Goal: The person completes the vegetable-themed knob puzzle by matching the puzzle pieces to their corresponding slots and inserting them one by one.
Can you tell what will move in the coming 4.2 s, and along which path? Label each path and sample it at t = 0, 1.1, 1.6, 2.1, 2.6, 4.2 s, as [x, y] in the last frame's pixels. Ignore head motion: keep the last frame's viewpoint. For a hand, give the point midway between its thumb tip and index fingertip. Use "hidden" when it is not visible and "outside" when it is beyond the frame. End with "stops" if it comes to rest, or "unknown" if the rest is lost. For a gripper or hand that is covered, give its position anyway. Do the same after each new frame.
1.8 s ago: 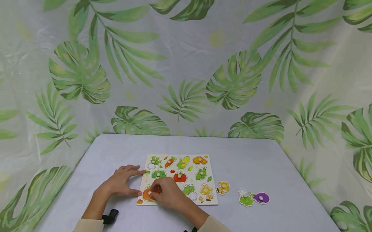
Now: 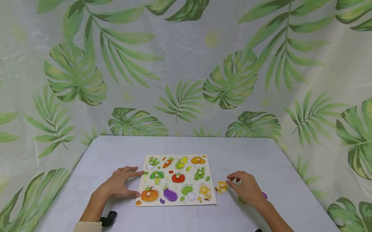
purple eggplant puzzle piece: [264, 196] [259, 195] [257, 195] [249, 185] [240, 178] [202, 175]
right hand: [228, 180] [256, 194] [259, 195] [251, 185] [243, 179] [204, 176]

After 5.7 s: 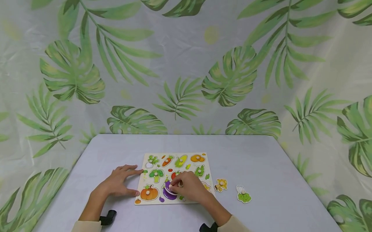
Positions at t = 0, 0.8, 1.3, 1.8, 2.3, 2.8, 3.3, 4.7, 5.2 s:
right hand: [173, 187] [170, 192] [170, 192] [171, 188] [182, 181] [202, 178] [224, 181] [243, 191] [243, 191]

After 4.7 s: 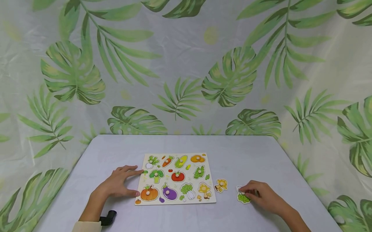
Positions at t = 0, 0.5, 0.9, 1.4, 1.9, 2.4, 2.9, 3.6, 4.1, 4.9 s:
green and white cabbage puzzle piece: [243, 195] [243, 196] [240, 188] [233, 182] [219, 178] [208, 179] [194, 183] [187, 190] stops
right hand: [243, 192] [243, 192] [243, 187] [237, 183] [222, 180] [210, 181] [196, 184] [191, 191] [190, 192] [192, 189]

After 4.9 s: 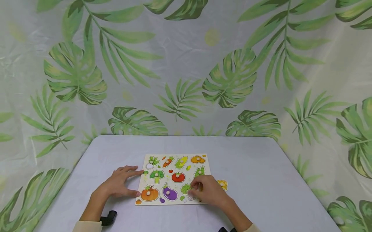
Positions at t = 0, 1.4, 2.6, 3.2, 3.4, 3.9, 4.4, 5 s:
yellow mushroom puzzle piece: [223, 185] [221, 185] [222, 183] [224, 181] [224, 180] [222, 179] [217, 179] [209, 181]
right hand: [192, 189] [221, 182] [224, 183] [226, 181] [226, 180] [224, 180] [219, 180] [211, 181]

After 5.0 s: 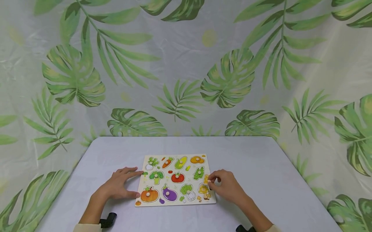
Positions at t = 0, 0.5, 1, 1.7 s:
yellow mushroom puzzle piece: [208, 181] [204, 189] [204, 190] hidden
right hand: [210, 181] [206, 187] [205, 189] unknown

